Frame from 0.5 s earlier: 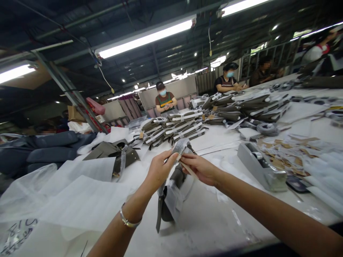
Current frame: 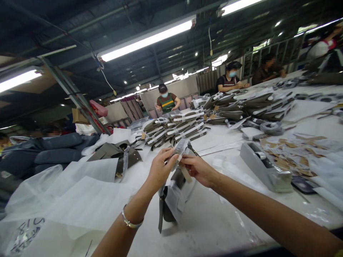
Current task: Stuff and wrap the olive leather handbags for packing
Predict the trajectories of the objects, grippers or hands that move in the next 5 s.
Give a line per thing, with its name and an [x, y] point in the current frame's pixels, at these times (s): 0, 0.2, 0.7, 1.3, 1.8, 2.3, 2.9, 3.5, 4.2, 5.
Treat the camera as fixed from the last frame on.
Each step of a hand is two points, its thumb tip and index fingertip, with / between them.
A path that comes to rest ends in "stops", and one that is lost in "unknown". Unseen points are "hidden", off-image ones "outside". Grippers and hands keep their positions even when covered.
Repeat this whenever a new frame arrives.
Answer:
olive handbag with wrapped strap: [175, 187] [174, 187] [172, 194] [177, 189] [175, 188] [175, 187] [178, 185] [178, 186] [190, 173] [187, 180]
small paper wrapping strip: [185, 172] [179, 176] hidden hidden [172, 149] [178, 154] [180, 154] [179, 154] [182, 156] [188, 159]
left hand: [177, 156]/[180, 151] [177, 157]/[181, 154] [183, 164]/[182, 152] [180, 163]/[180, 149] [180, 158]/[179, 155] [182, 158]/[180, 154] [182, 158]/[181, 152] [179, 155]/[181, 152] [180, 163]/[179, 149] [185, 162]/[179, 155]
right hand: [179, 160]/[178, 160] [180, 167]/[176, 161] [179, 165]/[177, 160] [181, 155]/[178, 154] [183, 155]/[179, 153] [188, 154]/[182, 154] [186, 156]/[183, 154] [184, 155]/[182, 153] [182, 157]/[184, 158] [197, 162]/[193, 162]

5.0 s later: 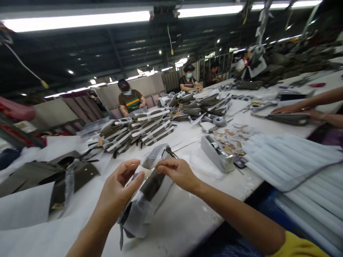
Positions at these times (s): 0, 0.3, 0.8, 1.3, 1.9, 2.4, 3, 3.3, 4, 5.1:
olive handbag with wrapped strap: [148, 193] [148, 190] [147, 189] [143, 192] [130, 206] [132, 207] [138, 203] [150, 193] [155, 184] [145, 203]
small paper wrapping strip: [142, 172] [139, 170] [138, 169] [135, 168] [130, 174] [134, 175] [139, 172] [154, 167] [154, 167] hidden
piece of clear tape: hidden hidden [229, 157] [202, 168] [145, 169] [146, 170] [146, 168] hidden hidden hidden
hang tag with string: hidden hidden hidden hidden hidden hidden hidden hidden [232, 132] [183, 152]
left hand: [144, 172]/[139, 163] [143, 171]/[136, 162] [141, 169]/[134, 162] [140, 168]/[135, 161] [144, 172]/[139, 164] [138, 173]/[137, 164] [144, 175]/[142, 168] [139, 184]/[138, 169] [144, 178]/[140, 164] [172, 163]/[179, 163]
right hand: [159, 168]/[156, 168] [220, 150]/[222, 151] [232, 157]/[231, 157] [207, 168]/[206, 164] [147, 168]/[152, 149] [153, 168]/[164, 144] [144, 165]/[153, 139] [204, 140]/[203, 140] [233, 134]/[235, 136] [191, 144]/[192, 147]

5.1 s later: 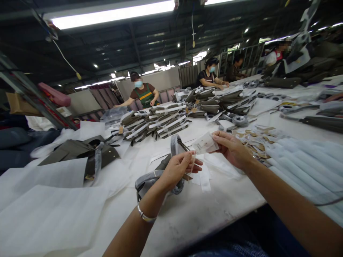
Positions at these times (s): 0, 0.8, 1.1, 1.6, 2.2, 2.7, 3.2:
hang tag with string: [204, 144] [211, 145] [210, 149] [209, 156] [213, 159] [203, 179] [185, 160]
left hand: [194, 153]/[199, 155] [183, 147]/[186, 153] [180, 147]/[183, 153] [182, 147]/[188, 153] [190, 151]/[193, 154] [172, 142]/[173, 146] [188, 152]/[188, 159]
right hand: [213, 137]/[213, 140] [220, 140]/[220, 142] [219, 146]/[218, 149] [217, 151]/[216, 156] [230, 168]/[228, 168] [216, 195]/[211, 197] [180, 179]/[182, 154]

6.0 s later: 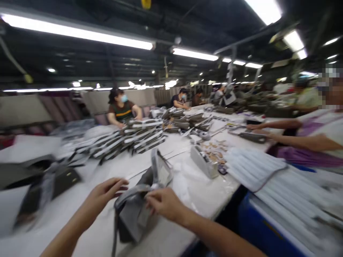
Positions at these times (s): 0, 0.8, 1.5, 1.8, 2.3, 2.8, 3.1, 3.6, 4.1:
olive handbag with wrapped strap: [142, 207] [136, 206] [134, 209] [133, 208] stops
hang tag with string: [146, 209] [148, 191] [152, 189] [151, 188] [150, 192] [141, 201] [131, 194] [122, 192] [109, 197]
left hand: [129, 183]/[129, 187] [144, 194]/[151, 177] [148, 194]/[153, 174] [144, 195]/[148, 188] [123, 185]/[124, 186] [110, 188]/[110, 189] [108, 188]/[110, 178] [125, 201]/[131, 179] [114, 193]/[110, 174]
right hand: [145, 200]/[145, 210] [147, 183]/[147, 199] [151, 179]/[150, 190] [150, 180]/[148, 189] [150, 198]/[145, 192] [148, 198]/[144, 201] [133, 189]/[131, 189] [124, 192]/[121, 170] [131, 189]/[128, 178]

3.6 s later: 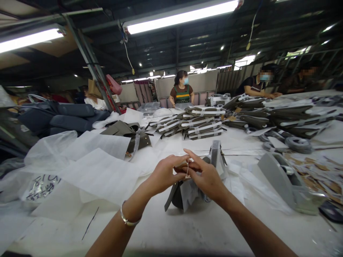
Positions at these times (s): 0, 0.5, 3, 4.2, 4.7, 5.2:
hang tag with string: [184, 166] [175, 165] hidden hidden hidden hidden
olive handbag with gold clasp: [118, 130] [118, 130] [118, 130] hidden [130, 107] [198, 153]
white protective sheet: [109, 146] [109, 146] [109, 146] [109, 146] [114, 122] [161, 96]
left hand: [185, 175]/[193, 159] [180, 165]/[179, 149] [154, 151]/[153, 147] unknown
right hand: [186, 168]/[185, 149] [192, 168]/[189, 158] unknown

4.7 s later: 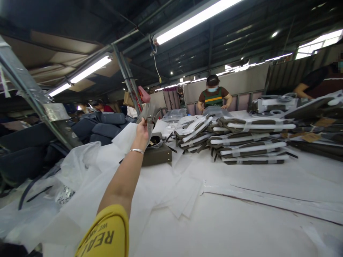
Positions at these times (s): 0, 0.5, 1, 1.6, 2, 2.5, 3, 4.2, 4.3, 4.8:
olive handbag with gold clasp: [147, 120] hidden hidden hidden hidden hidden outside outside outside outside
white protective sheet: [128, 138] [163, 124] [199, 213] hidden hidden hidden hidden hidden hidden hidden
left hand: [142, 116]/[146, 116] [177, 177]/[173, 174] outside outside unknown

